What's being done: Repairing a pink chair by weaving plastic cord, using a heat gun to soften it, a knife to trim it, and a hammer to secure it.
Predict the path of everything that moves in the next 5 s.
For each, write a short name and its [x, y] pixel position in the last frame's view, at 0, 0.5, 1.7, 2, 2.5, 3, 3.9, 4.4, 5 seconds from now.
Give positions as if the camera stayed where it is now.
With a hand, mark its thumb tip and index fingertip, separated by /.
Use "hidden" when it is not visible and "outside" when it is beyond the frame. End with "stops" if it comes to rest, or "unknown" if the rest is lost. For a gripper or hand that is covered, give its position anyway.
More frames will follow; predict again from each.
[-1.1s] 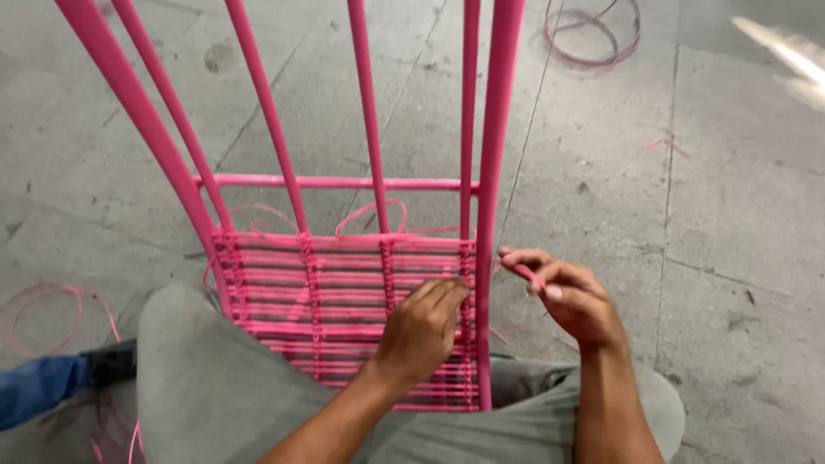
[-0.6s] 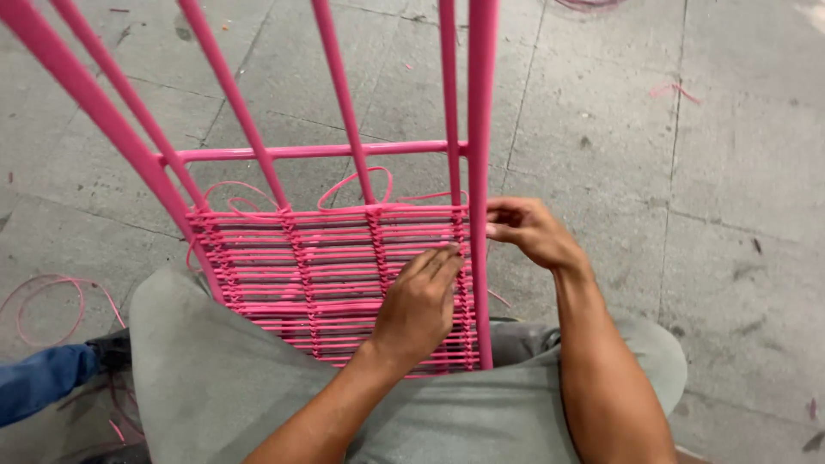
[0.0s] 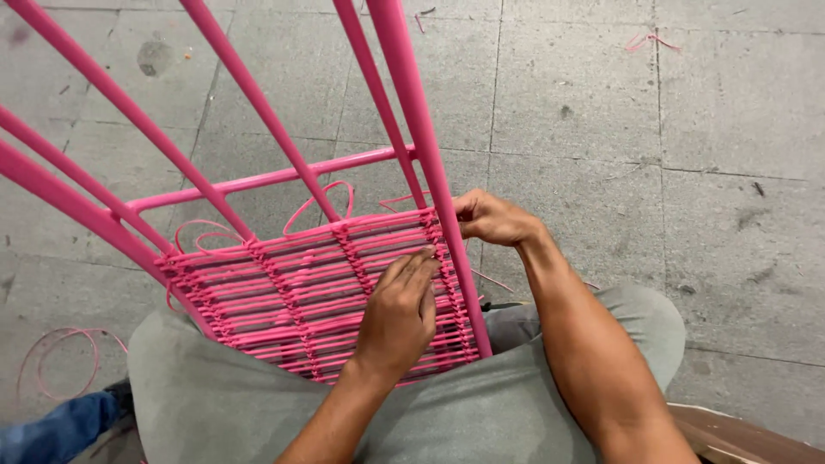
pink plastic weaving cord: [492, 280] [492, 274] [551, 334] [621, 304] [622, 248] [598, 281] hidden hidden [219, 367]
left hand: [428, 288]/[436, 261] [424, 282]/[429, 249] [470, 437]/[465, 423] [484, 448]/[454, 438] [487, 398]/[464, 391] [506, 451]/[465, 455] unknown
right hand: [445, 235]/[427, 225] [446, 241]/[431, 235] [475, 183]/[447, 193] [468, 190]/[444, 187] [454, 205]/[438, 213] [460, 200]/[443, 208] [475, 193]/[456, 196] [442, 225]/[441, 216] [459, 207]/[438, 212]

